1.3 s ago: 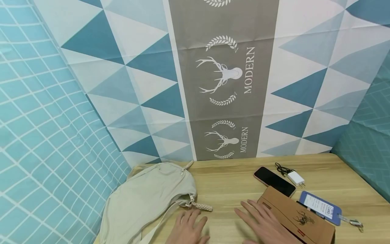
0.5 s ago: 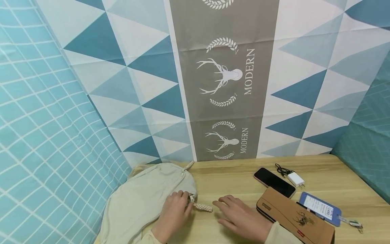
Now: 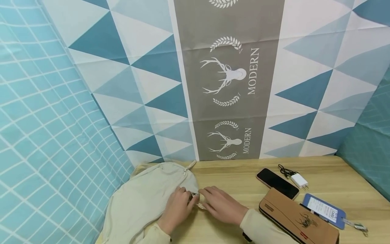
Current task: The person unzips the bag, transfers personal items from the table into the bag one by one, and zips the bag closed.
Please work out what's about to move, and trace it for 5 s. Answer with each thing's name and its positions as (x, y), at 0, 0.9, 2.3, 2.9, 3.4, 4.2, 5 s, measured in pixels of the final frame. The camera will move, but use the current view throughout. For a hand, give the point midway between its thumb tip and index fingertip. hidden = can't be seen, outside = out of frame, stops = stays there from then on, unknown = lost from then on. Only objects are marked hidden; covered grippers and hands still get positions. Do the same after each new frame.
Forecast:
beige zippered bag: (151, 200) (150, 201) (164, 203) (169, 203) (173, 204) (183, 205) (193, 205)
left hand: (190, 202) (189, 201) (181, 221) (178, 227) (175, 230) (154, 237) (145, 236)
right hand: (197, 199) (192, 200) (204, 216) (213, 222) (217, 228) (228, 233) (239, 237)

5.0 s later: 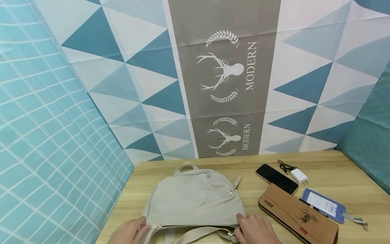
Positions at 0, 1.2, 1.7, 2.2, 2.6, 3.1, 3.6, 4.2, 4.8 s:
beige zippered bag: (191, 203) (192, 203) (193, 203) (195, 203) (197, 202) (197, 202) (197, 203) (197, 205) (200, 205)
left hand: (145, 234) (146, 243) unknown
right hand: (238, 233) (190, 231) (196, 222) (198, 229) (208, 234) (222, 242) (228, 242) outside outside

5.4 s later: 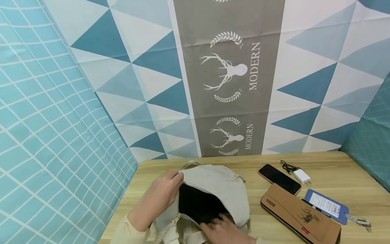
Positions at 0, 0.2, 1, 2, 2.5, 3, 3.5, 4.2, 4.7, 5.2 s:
brown pencil case with deer print: (300, 213) (300, 213) (300, 213) (300, 213) (300, 213) (299, 213) (298, 213) (296, 214) (289, 210) (272, 213)
right hand: (196, 239) (189, 230) (186, 242) outside (278, 227) (304, 228) unknown

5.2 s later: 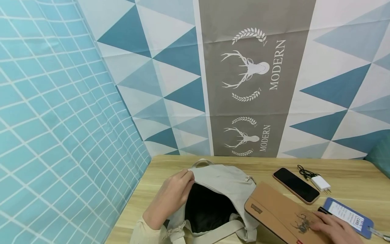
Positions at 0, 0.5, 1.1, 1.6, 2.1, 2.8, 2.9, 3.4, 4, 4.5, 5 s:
brown pencil case with deer print: (289, 218) (260, 226) (240, 229) (226, 224) (212, 217) (207, 215) (206, 214) (207, 214) (212, 211) (213, 207) (214, 204)
left hand: (189, 185) (190, 185) (193, 187) (194, 187) (194, 187) (197, 189) (198, 190) (196, 189) (194, 184) stops
right hand: (309, 239) (276, 243) (250, 243) (234, 238) (219, 234) (207, 227) (206, 227) (206, 232) (224, 228) (232, 222) (221, 240)

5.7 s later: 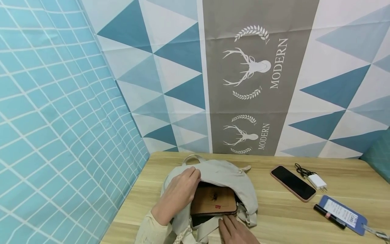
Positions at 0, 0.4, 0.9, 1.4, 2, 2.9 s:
beige zippered bag: (210, 197) (209, 196) (205, 191) (209, 198) stops
brown pencil case with deer print: (214, 199) (214, 194) (209, 191) (209, 196) stops
right hand: (214, 236) (217, 224) (217, 212) (213, 230) (213, 231) (238, 225)

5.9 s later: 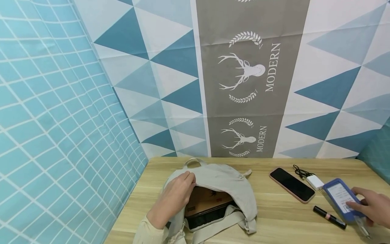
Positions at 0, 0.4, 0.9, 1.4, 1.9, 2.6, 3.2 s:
blue card holder with clip: (343, 199) (325, 201) (311, 210) (297, 215) (275, 215) (234, 216) (203, 213)
right hand: (346, 205) (328, 207) (317, 214) (304, 215) (283, 217) (237, 220) (203, 215)

